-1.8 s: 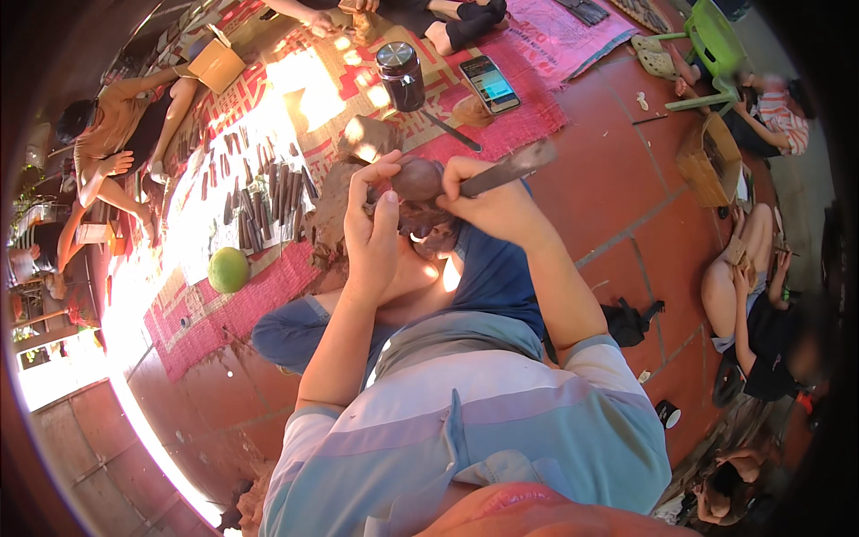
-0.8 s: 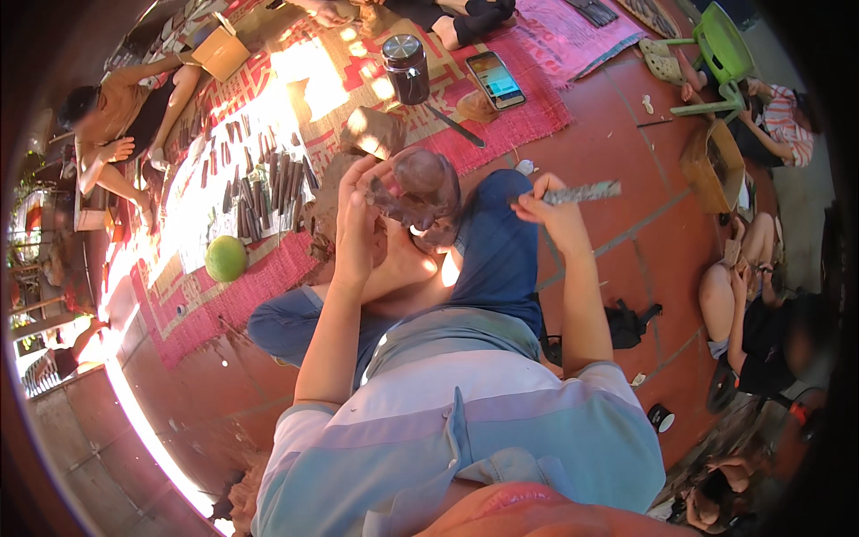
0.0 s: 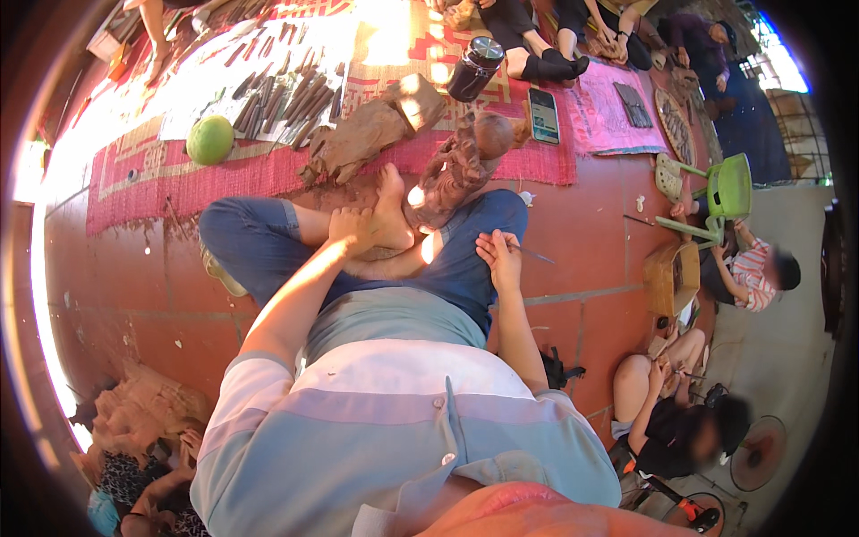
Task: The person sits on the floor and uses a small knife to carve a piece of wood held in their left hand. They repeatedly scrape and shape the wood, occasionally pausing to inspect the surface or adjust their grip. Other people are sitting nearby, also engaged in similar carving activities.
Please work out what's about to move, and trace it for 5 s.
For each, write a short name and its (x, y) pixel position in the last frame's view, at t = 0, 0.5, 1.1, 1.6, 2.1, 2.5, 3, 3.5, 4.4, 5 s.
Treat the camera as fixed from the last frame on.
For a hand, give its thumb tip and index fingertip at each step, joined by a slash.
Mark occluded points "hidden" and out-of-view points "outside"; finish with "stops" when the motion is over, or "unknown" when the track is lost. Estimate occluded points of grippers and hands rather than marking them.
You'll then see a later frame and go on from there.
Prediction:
flat metal carving chisel: (526, 251) (518, 250) (509, 261) (514, 235) (510, 236) (497, 240) (497, 237) (494, 232) (503, 231) (506, 230)
dark carved wooden figurine: (459, 166) (459, 166) (459, 166) (459, 166) (463, 185) (460, 188) stops
left hand: (376, 231)/(366, 215) (386, 219)/(367, 206) (402, 230)/(392, 214) (460, 134)/(461, 82) (496, 123)/(530, 110) (500, 124)/(530, 116) (496, 122)/(524, 118) (508, 122)/(530, 114) (527, 104)/(525, 103) (526, 102)/(524, 99)
right hand: (497, 233)/(496, 237) (501, 234)/(496, 237) (503, 252)/(503, 243) (498, 222)/(504, 222) (494, 220)/(498, 224) (495, 229)/(496, 233) (489, 225)/(491, 229) (482, 226)/(489, 227) (488, 214)/(492, 215) (483, 213)/(490, 215)

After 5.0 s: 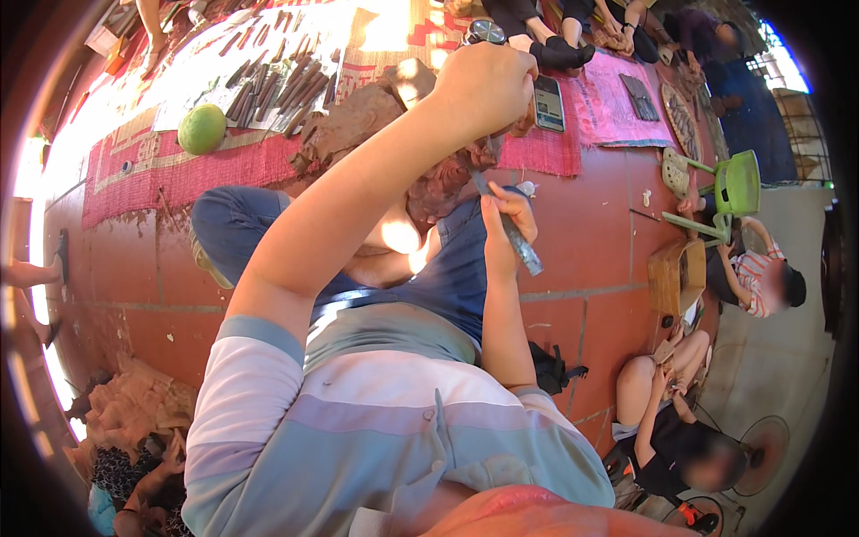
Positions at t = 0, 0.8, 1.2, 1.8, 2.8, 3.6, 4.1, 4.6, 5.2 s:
flat metal carving chisel: (506, 220) (497, 219) (504, 217) (486, 220) (502, 220) (499, 225) (494, 227) (496, 227) (497, 219)
left hand: (527, 79)/(526, 77) (528, 83)/(528, 82) (533, 94)/(527, 93) (527, 88)/(522, 87) (524, 85)/(524, 82) (531, 81)/(529, 80) (526, 85)/(531, 92) (528, 74)/(535, 81) (534, 78)/(542, 84)

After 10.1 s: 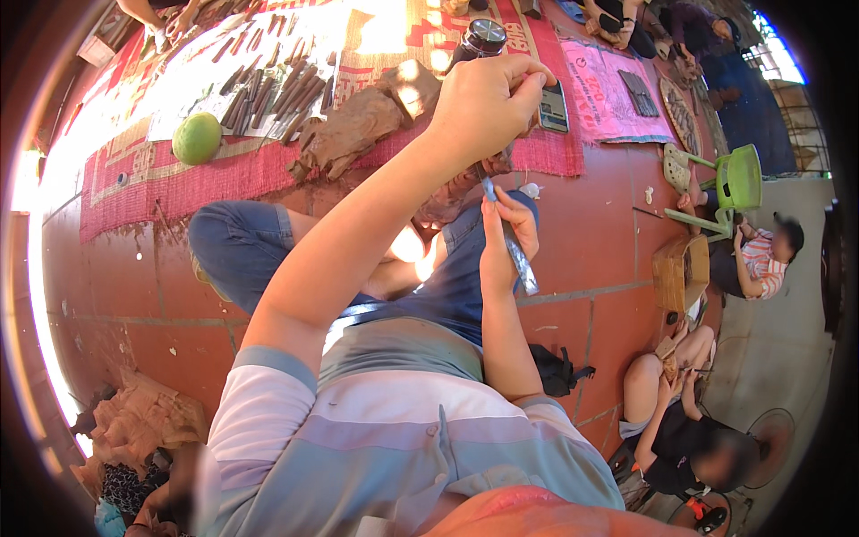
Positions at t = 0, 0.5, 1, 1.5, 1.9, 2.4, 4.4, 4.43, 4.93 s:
dark carved wooden figurine: (466, 181) (462, 182) (467, 177) (479, 167) (475, 172) (465, 182) (466, 163) stops
left hand: (539, 80)/(548, 83) (537, 81)/(544, 85) (535, 79)/(542, 85) (531, 78)/(538, 82) (534, 80)/(543, 85) (535, 80)/(542, 79) (471, 128)/(488, 106) (471, 129)/(488, 108) (482, 131)/(492, 111)

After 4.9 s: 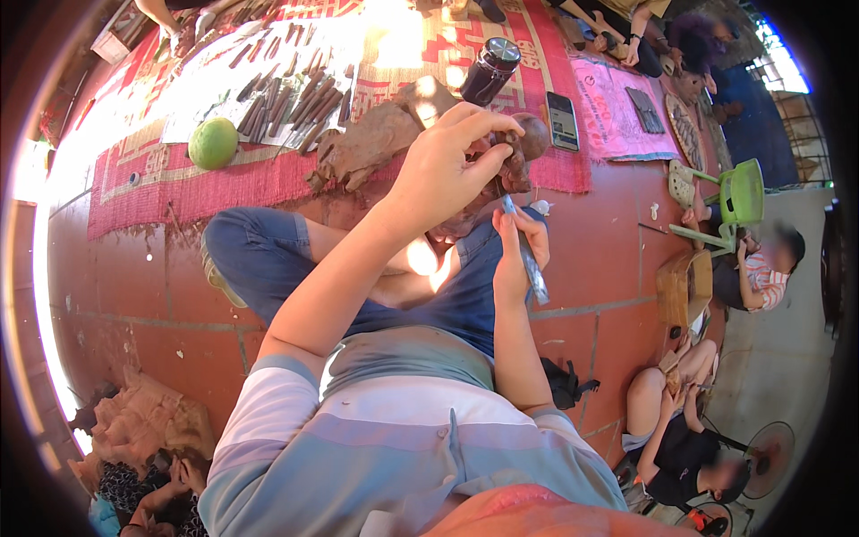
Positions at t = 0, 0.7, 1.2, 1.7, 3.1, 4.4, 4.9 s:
flat metal carving chisel: (523, 248) (515, 252) (535, 274) (545, 286) (533, 274) (521, 274) (516, 271)
left hand: (504, 153)/(514, 134) (497, 153)/(511, 132) (465, 176)/(462, 137) (488, 245)/(500, 199) (453, 236)/(449, 198) (436, 219)/(426, 184) (384, 217)/(387, 207)
right hand: (504, 223)/(507, 225) (499, 227)/(503, 228) (524, 256)/(526, 259) (537, 260)/(537, 262) (528, 258)/(529, 257) (512, 256)/(511, 257) (508, 249)/(508, 249)

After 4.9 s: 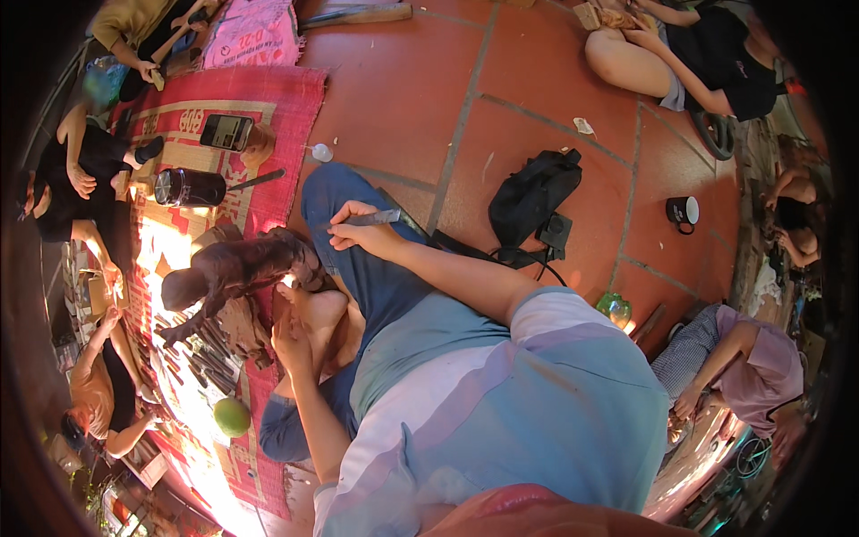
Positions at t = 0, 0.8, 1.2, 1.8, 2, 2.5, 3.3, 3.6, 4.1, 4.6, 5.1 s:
flat metal carving chisel: (362, 220) (493, 91) (396, 165) (321, 182) (286, 188) (229, 234) (195, 245) (201, 254) (206, 237) (174, 239) (177, 245)
dark carved wooden figurine: (242, 271) (242, 271) (242, 271) (242, 271) (236, 278) (237, 278) (228, 301) (234, 308) (236, 292) (235, 294) (243, 291)
left hand: (295, 323)/(291, 314) (303, 366)/(305, 375) (308, 348)/(310, 355) (246, 319)/(211, 298) (230, 309)/(186, 274) (245, 301)/(204, 272) (234, 315)/(193, 297) (239, 314)/(194, 314) (241, 317)/(197, 321) (231, 308)/(172, 299) (231, 301)/(197, 290)
right hand: (333, 229)/(335, 226) (470, 78)/(455, 71) (378, 159)/(368, 170) (293, 191)/(285, 183) (258, 188)/(246, 180) (206, 237)/(203, 224) (175, 260)/(172, 260) (181, 272)/(179, 271) (187, 245)/(184, 248) (175, 266)/(170, 257) (184, 287)/(180, 280)

